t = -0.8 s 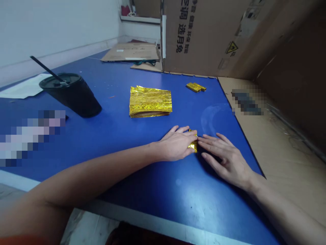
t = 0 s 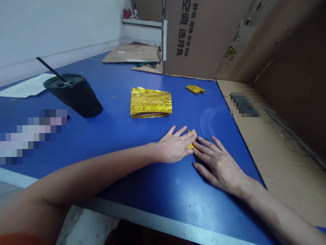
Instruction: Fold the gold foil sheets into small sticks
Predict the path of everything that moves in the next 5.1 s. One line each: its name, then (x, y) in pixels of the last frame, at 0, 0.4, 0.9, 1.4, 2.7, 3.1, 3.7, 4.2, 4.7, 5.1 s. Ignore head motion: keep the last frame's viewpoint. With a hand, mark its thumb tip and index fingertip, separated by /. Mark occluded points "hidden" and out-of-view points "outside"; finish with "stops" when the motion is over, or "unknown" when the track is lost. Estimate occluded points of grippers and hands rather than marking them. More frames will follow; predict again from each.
small folded gold foil sheet: (192, 142) (192, 143) (191, 143) (190, 143) (190, 142) (184, 140) (187, 150) (185, 155) (183, 154) (184, 152)
left hand: (194, 151)/(198, 137) (200, 162)/(197, 134) (192, 166)/(192, 139) (187, 176)/(188, 147) (189, 168)/(188, 142) (187, 152)/(184, 131) (181, 145)/(184, 146) (184, 149)/(184, 151) (181, 146)/(181, 149) (184, 147)/(184, 148)
right hand: (198, 164)/(191, 150) (197, 164)/(191, 151) (196, 168)/(190, 152) (201, 151)/(197, 147) (194, 141)/(197, 141) (192, 143)/(197, 146) (191, 147)/(189, 154) (188, 153)/(190, 158) (186, 152)/(188, 161) (188, 149)/(188, 158)

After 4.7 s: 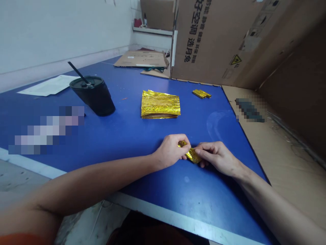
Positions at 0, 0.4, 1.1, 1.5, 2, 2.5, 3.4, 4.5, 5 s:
small folded gold foil sheet: (191, 153) (193, 152) (192, 152) (189, 151) (191, 155) (192, 154) (193, 147) (191, 149) (195, 142)
left hand: (189, 146)/(189, 148) (192, 146)/(192, 147) (188, 148)/(190, 150) (188, 148)/(188, 149) (190, 150)/(190, 155) (191, 149)/(190, 152) (192, 140)/(189, 142) (193, 144)/(188, 143) (194, 148)/(193, 146)
right hand: (195, 151)/(196, 160) (196, 149)/(196, 157) (197, 146)/(198, 148) (196, 151)/(197, 154) (196, 150)/(199, 154) (196, 149)/(198, 156) (197, 146)/(195, 154) (192, 148)/(197, 159) (194, 145)/(197, 155)

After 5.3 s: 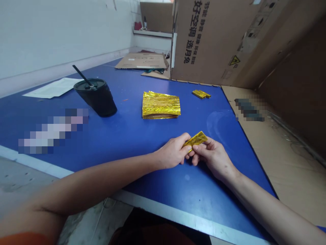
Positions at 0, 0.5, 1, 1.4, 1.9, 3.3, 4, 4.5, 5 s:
small folded gold foil sheet: (196, 141) (194, 142) (195, 158) (194, 151) (192, 155) (191, 141) (191, 140) (190, 143) (191, 148)
left hand: (190, 147)/(191, 149) (188, 140)/(187, 141) (191, 148)/(189, 150) (188, 140)/(186, 142) (190, 143)/(186, 146) (186, 134)/(185, 134) (185, 134)/(187, 131) (183, 140)/(185, 133) (185, 159)/(187, 154)
right hand: (193, 146)/(193, 145) (194, 144)/(197, 148) (190, 148)/(193, 160) (194, 145)/(196, 156) (190, 150)/(191, 158) (196, 142)/(195, 147) (195, 145)/(193, 141) (197, 141)/(196, 145) (199, 146)/(197, 146)

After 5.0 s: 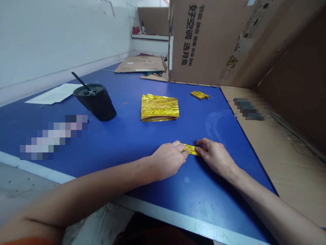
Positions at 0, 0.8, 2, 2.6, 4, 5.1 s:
small folded gold foil sheet: (191, 150) (187, 148) (185, 147) (188, 146) (190, 144) (189, 142)
left hand: (185, 161)/(187, 156) (183, 173)/(187, 150) (183, 168)/(181, 151) (184, 158)/(181, 151) (182, 149)/(178, 150) (179, 141)/(176, 143)
right hand: (199, 147)/(197, 148) (194, 165)/(191, 149) (187, 171)/(184, 149) (198, 150)/(192, 150) (199, 153)/(197, 153) (198, 147)/(199, 150)

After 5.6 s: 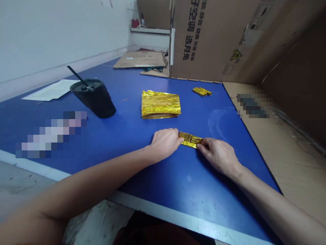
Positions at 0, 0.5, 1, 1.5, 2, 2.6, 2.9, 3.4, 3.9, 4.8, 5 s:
small folded gold foil sheet: (190, 140) (190, 140) (189, 139) (192, 140) (192, 140) (192, 140) (191, 140) (190, 143) (189, 143) (187, 151) (188, 151)
left hand: (181, 138)/(175, 139) (182, 139)/(176, 138) (191, 164)/(189, 147) (188, 160)/(188, 144) (185, 159)/(187, 145) (188, 158)/(187, 141) (188, 160)/(189, 145) (181, 148)/(188, 140) (184, 147)/(189, 139) (184, 150)/(188, 151) (186, 152)/(188, 150)
right hand: (200, 144)/(202, 150) (198, 148)/(196, 148) (195, 151)/(192, 151) (192, 159)/(189, 157) (188, 166)/(187, 154) (187, 168)/(188, 158) (187, 170)/(186, 158) (176, 186)/(174, 156) (196, 160)/(185, 155) (194, 154)/(191, 158) (195, 154)/(191, 157)

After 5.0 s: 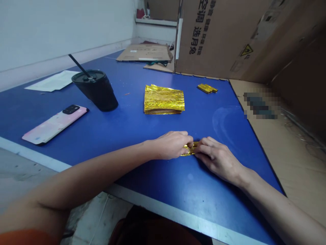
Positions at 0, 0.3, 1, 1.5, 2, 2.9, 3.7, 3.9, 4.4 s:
left hand: (188, 150)/(191, 148) (188, 150)/(190, 149) (185, 148)/(187, 151) (184, 147)/(189, 147) (188, 154)/(185, 150) (186, 153)/(185, 155) (185, 145)/(187, 148) stops
right hand: (197, 153)/(193, 156) (195, 154)/(188, 154) (194, 149)/(192, 150) (194, 150)/(191, 153) (195, 150)/(195, 150) (198, 151)/(191, 155) (196, 147)/(193, 146) stops

